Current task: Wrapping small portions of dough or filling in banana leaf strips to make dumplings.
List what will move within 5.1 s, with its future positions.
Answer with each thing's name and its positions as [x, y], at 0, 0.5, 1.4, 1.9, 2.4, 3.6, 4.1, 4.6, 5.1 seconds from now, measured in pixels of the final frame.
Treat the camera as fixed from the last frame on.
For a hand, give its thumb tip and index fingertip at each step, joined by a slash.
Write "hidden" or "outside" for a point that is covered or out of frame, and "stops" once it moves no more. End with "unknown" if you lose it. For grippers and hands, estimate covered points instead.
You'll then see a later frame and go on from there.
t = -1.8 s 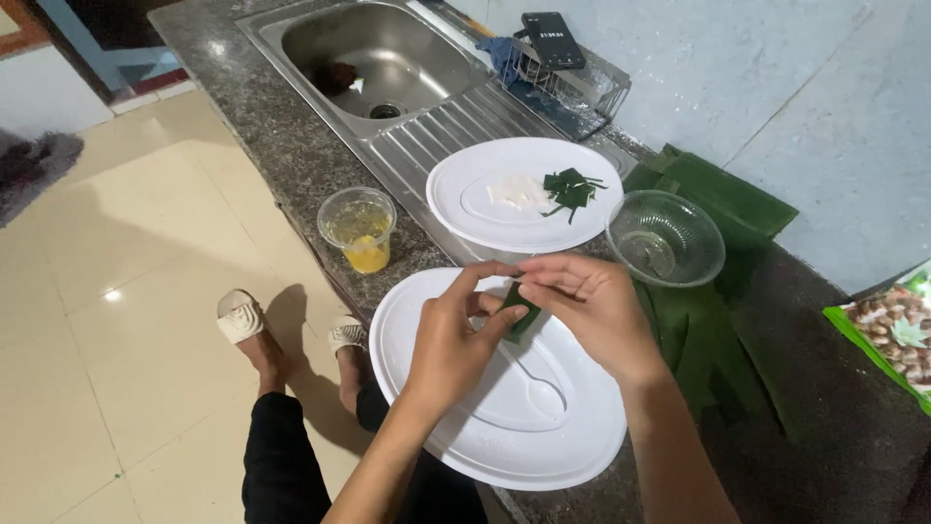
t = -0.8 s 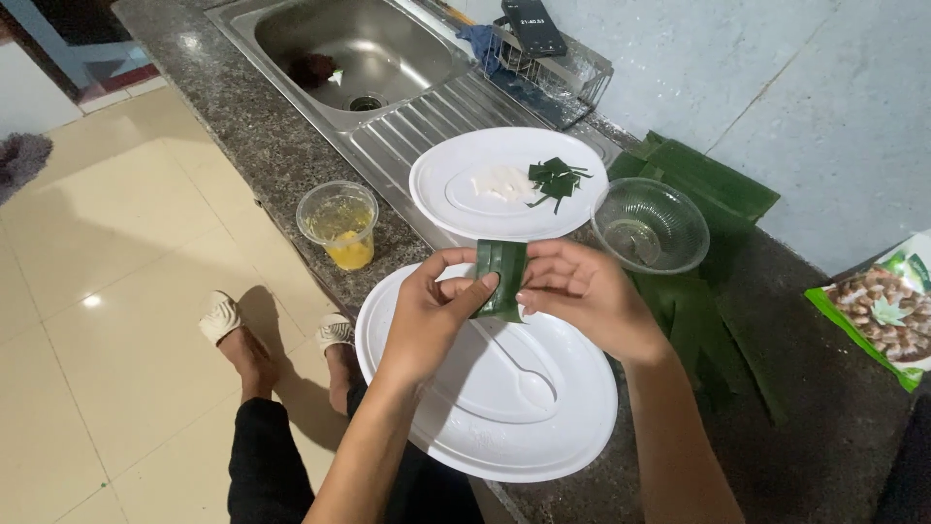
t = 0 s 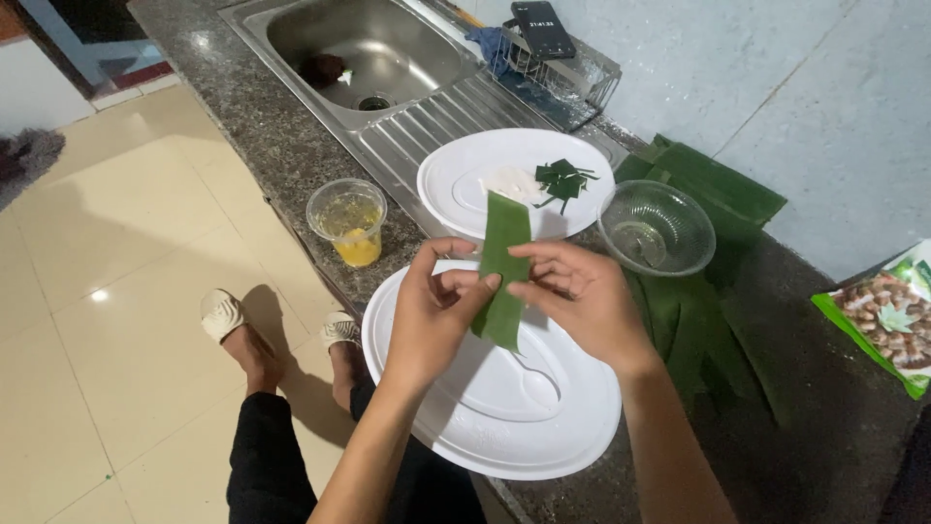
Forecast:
green banana leaf strip: [503, 269] [513, 258] [507, 286] [509, 291] [507, 309] [509, 296] [502, 308] stops
left hand: [494, 286]/[475, 250] [506, 294]/[508, 275] [502, 303]/[502, 289] [495, 302]/[498, 292] [491, 302]/[497, 296] [491, 299]/[497, 291] [491, 304]/[492, 297] [495, 305]/[490, 298] [489, 298]/[486, 293]
right hand: [514, 294]/[515, 253] [526, 293]/[517, 261] [524, 295]/[518, 282] [526, 296]/[519, 284] [519, 299]/[513, 291] [531, 284]/[522, 275] [519, 294]/[513, 288] [515, 299]/[511, 290] [525, 292]/[517, 282]

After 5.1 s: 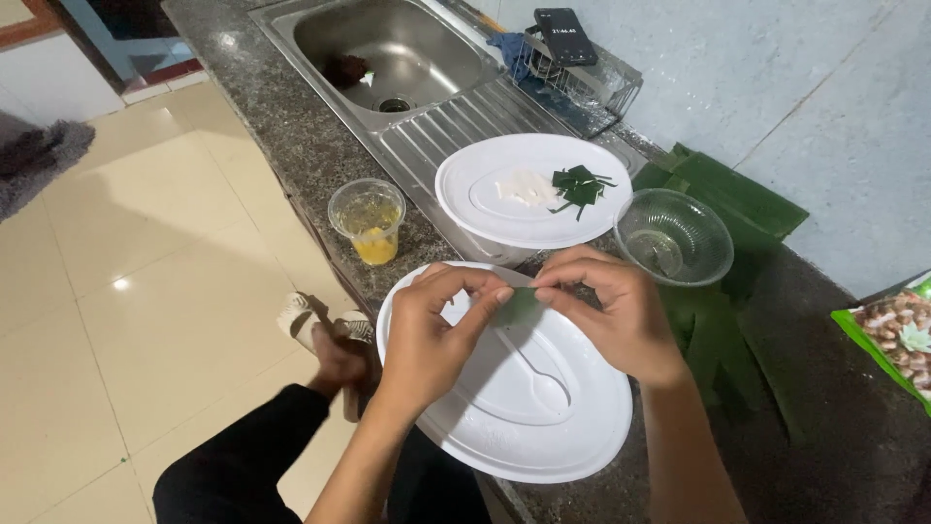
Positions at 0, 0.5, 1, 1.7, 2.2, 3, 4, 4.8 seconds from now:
green banana leaf strip: [518, 304] [528, 329] [514, 328] [521, 322] [523, 325] [514, 310] [509, 304] [496, 297]
left hand: [505, 299]/[502, 293] [519, 317]/[527, 300] [512, 306]/[509, 284] [513, 306]/[509, 303] [514, 294]/[510, 299] [515, 284]/[514, 297] [516, 296]/[515, 304] [504, 331]/[507, 314]
right hand: [540, 294]/[533, 284] [545, 300]/[534, 276] [531, 335]/[522, 296] [538, 315]/[519, 313] [538, 304]/[528, 317] [536, 297]/[527, 304] [529, 308]/[521, 303] [541, 318]/[525, 313]

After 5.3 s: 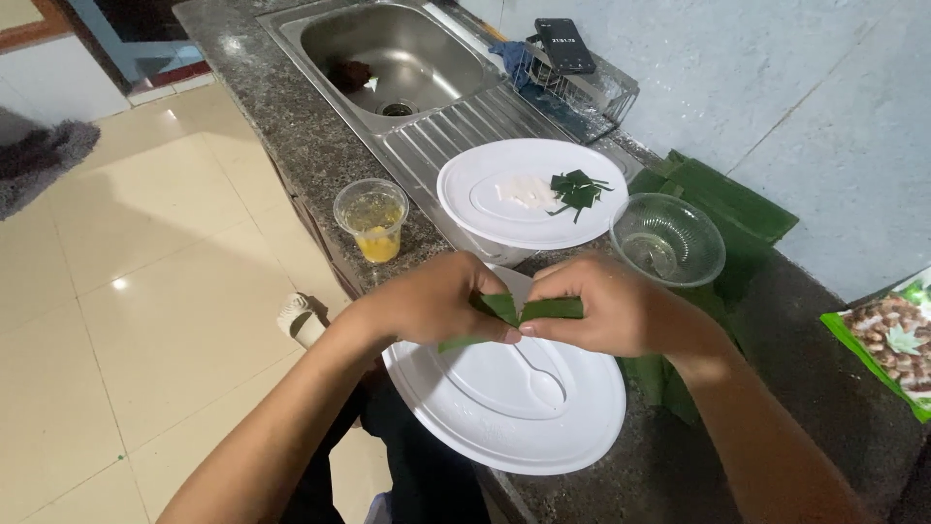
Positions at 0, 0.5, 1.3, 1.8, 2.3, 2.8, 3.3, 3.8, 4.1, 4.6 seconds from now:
green banana leaf strip: [495, 309] [482, 301] [484, 329] [482, 335] [466, 321] [446, 335] [471, 349] [509, 371] [509, 358] [484, 339]
small green banana leaf piece: [551, 309] [552, 309] [532, 330] [529, 332] [529, 317] [531, 338] [510, 368] [535, 334] [700, 345] hidden
white plastic spoon: [529, 367] [529, 367] [529, 367] [529, 367] [529, 367] [529, 367] [529, 367] [529, 367] [529, 367] [535, 340]
left hand: [505, 337]/[508, 323] [503, 324]/[501, 321] [488, 347]/[494, 318] [485, 342]/[489, 335] [479, 328]/[476, 325] [452, 348]/[449, 325] [450, 344]/[453, 329] [500, 351]/[489, 321] [500, 389]/[485, 343] [464, 346]/[465, 342]
right hand: [536, 325]/[520, 323] [532, 322]/[524, 324] [506, 325]/[545, 349] [505, 327]/[548, 353] [515, 320]/[512, 330] [530, 321]/[528, 312] [529, 351]/[524, 343] [548, 327]/[543, 319] [677, 346]/[702, 326] [535, 367]/[540, 348]

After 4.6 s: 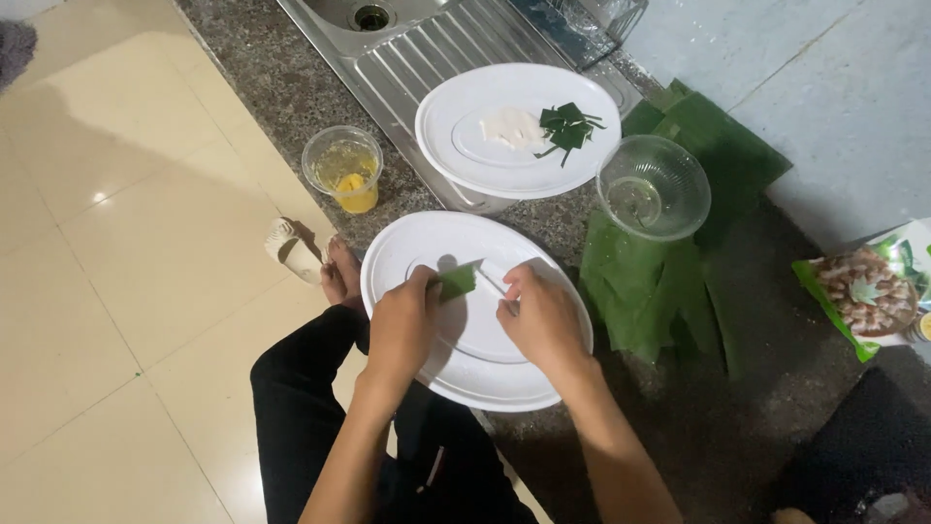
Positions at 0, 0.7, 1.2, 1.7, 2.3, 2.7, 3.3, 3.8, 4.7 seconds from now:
green banana leaf strip: [454, 282] [443, 239] [460, 256] [462, 278] [464, 272] stops
white plastic spoon: [499, 290] [655, 193] [633, 200] [519, 269] [496, 258] [497, 255] [488, 276] [488, 271] [481, 267]
left hand: [434, 290]/[436, 285] [427, 255]/[427, 247] [440, 260]/[430, 255] [449, 288]/[443, 268] [451, 289]/[448, 266] [443, 290]/[448, 267] [443, 291]/[448, 266] [444, 292]/[448, 266] [436, 286]/[449, 265]
right hand: [505, 305]/[510, 286] [671, 187]/[669, 191] [649, 202]/[653, 206] [530, 270]/[528, 263] [511, 260]/[507, 257] [514, 258]/[511, 257] [505, 279]/[501, 275] [510, 274]/[501, 269] [502, 271]/[497, 264]

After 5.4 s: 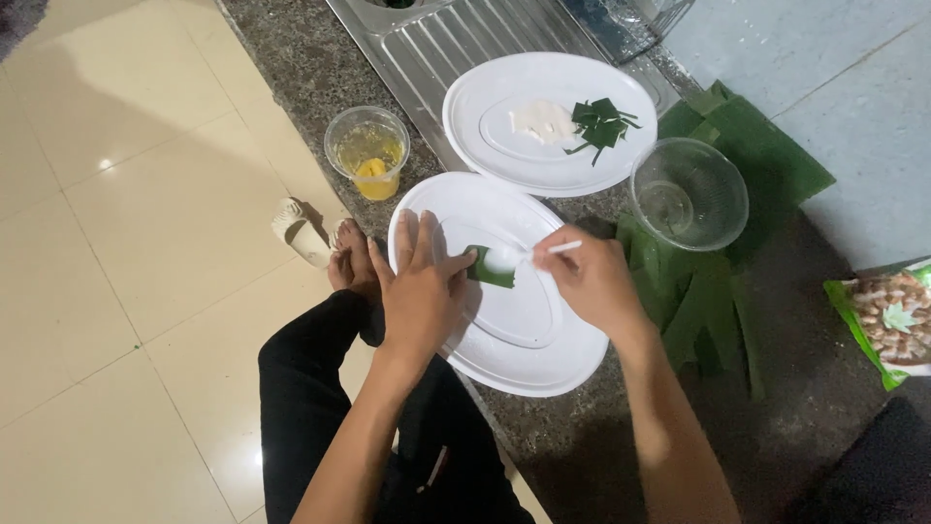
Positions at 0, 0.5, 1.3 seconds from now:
white plastic spoon: [527, 255] [563, 235] [532, 250]
right hand: [543, 261]/[537, 260] [567, 237]/[565, 237] [546, 255]/[542, 251]

